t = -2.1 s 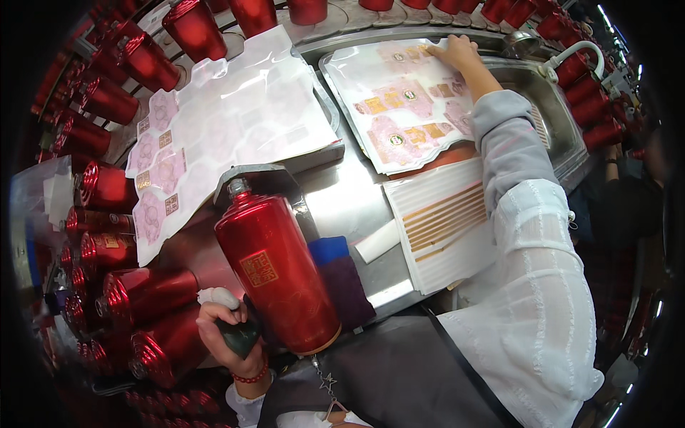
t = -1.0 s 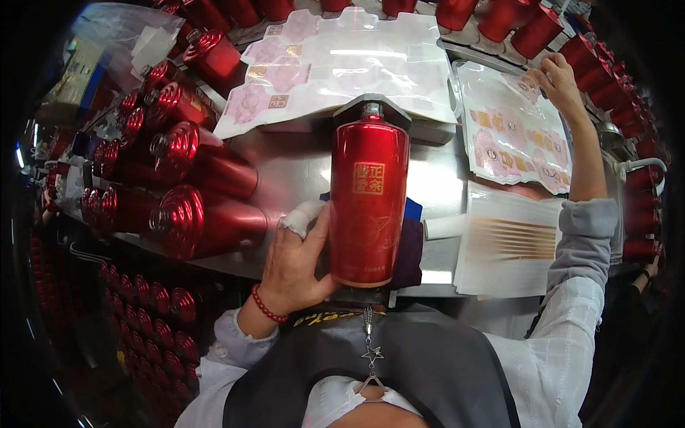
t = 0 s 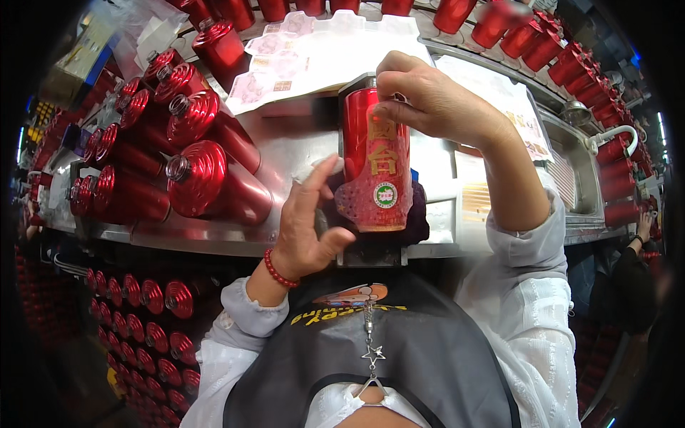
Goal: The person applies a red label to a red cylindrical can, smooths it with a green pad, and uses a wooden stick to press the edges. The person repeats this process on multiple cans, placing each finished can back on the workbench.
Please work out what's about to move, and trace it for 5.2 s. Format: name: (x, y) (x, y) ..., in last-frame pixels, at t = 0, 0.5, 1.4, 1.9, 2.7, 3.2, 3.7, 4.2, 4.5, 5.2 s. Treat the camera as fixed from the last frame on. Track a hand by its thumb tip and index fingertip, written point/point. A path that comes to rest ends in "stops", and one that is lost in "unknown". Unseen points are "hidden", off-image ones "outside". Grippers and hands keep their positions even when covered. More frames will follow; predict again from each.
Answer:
left hand: (369, 236)/(344, 157) (372, 213)/(363, 153) (360, 188)/(346, 135) (353, 191)/(344, 139) (377, 211)/(372, 150) (378, 204)/(370, 137) (381, 208)/(373, 137) (382, 197)/(373, 128) (382, 195)/(372, 124) (351, 182)/(337, 135)
right hand: (376, 111)/(387, 101) (366, 104)/(383, 94) (393, 176)/(388, 128) (393, 174)/(386, 125) (386, 182)/(380, 128) (388, 175)/(385, 114) (395, 203)/(403, 136) (392, 180)/(390, 123) (390, 177)/(389, 119) (392, 191)/(393, 131)

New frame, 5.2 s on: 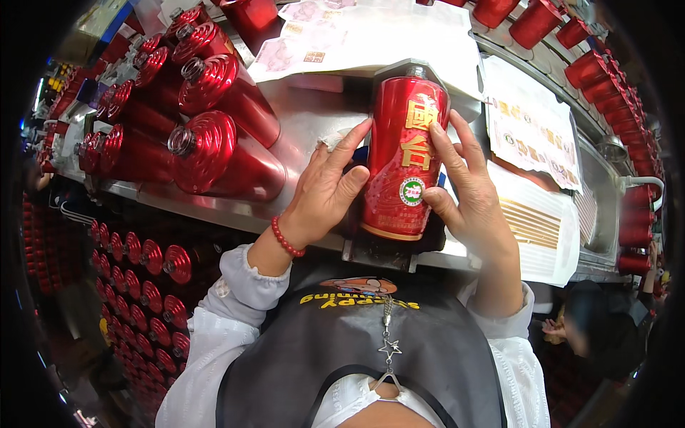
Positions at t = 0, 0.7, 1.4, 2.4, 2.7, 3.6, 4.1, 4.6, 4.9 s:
left hand: (372, 177)/(366, 121) (374, 168)/(368, 125) (359, 196)/(367, 170) (357, 187)/(362, 176) (374, 190)/(366, 167) (368, 175)/(365, 180) (353, 170)/(353, 164) (378, 214)/(374, 157) (393, 210)/(398, 154)
right hand: (415, 194)/(429, 129) (416, 196)/(430, 127) (418, 193)/(432, 126) (417, 192)/(432, 126) (417, 193)/(432, 125) (417, 193)/(431, 125) (416, 192)/(429, 125) (425, 192)/(440, 126) (413, 219)/(427, 155)

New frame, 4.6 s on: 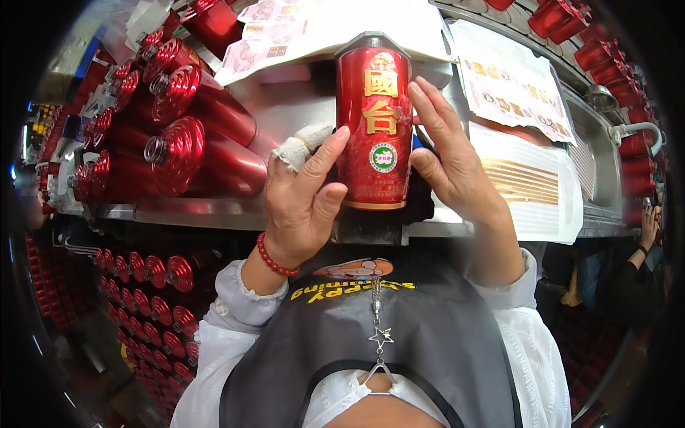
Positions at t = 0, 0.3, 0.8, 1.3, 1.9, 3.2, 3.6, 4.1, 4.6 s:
left hand: (353, 189)/(341, 134) (370, 184)/(365, 126) (369, 198)/(370, 141) (362, 198)/(371, 148) (366, 214)/(374, 165) (341, 147)/(334, 129) (335, 147)/(334, 124) (344, 158)/(330, 115) (343, 130)/(323, 86)
right hand: (401, 160)/(405, 92) (394, 191)/(396, 123) (399, 212)/(397, 154) (390, 228)/(389, 168) (388, 228)/(386, 170) (397, 222)/(403, 160) (397, 221)/(400, 164) (398, 226)/(393, 174) (400, 191)/(403, 134)

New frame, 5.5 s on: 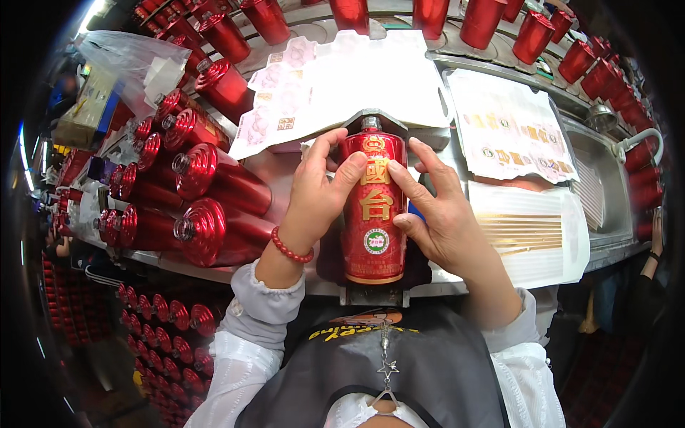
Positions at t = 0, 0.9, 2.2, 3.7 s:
left hand: (358, 156)/(345, 136) (348, 192)/(333, 148) (351, 232)/(341, 171) (383, 255)/(397, 202)
right hand: (395, 220)/(390, 167) (405, 242)/(404, 190) (400, 291)/(395, 248) (444, 227)/(444, 194)

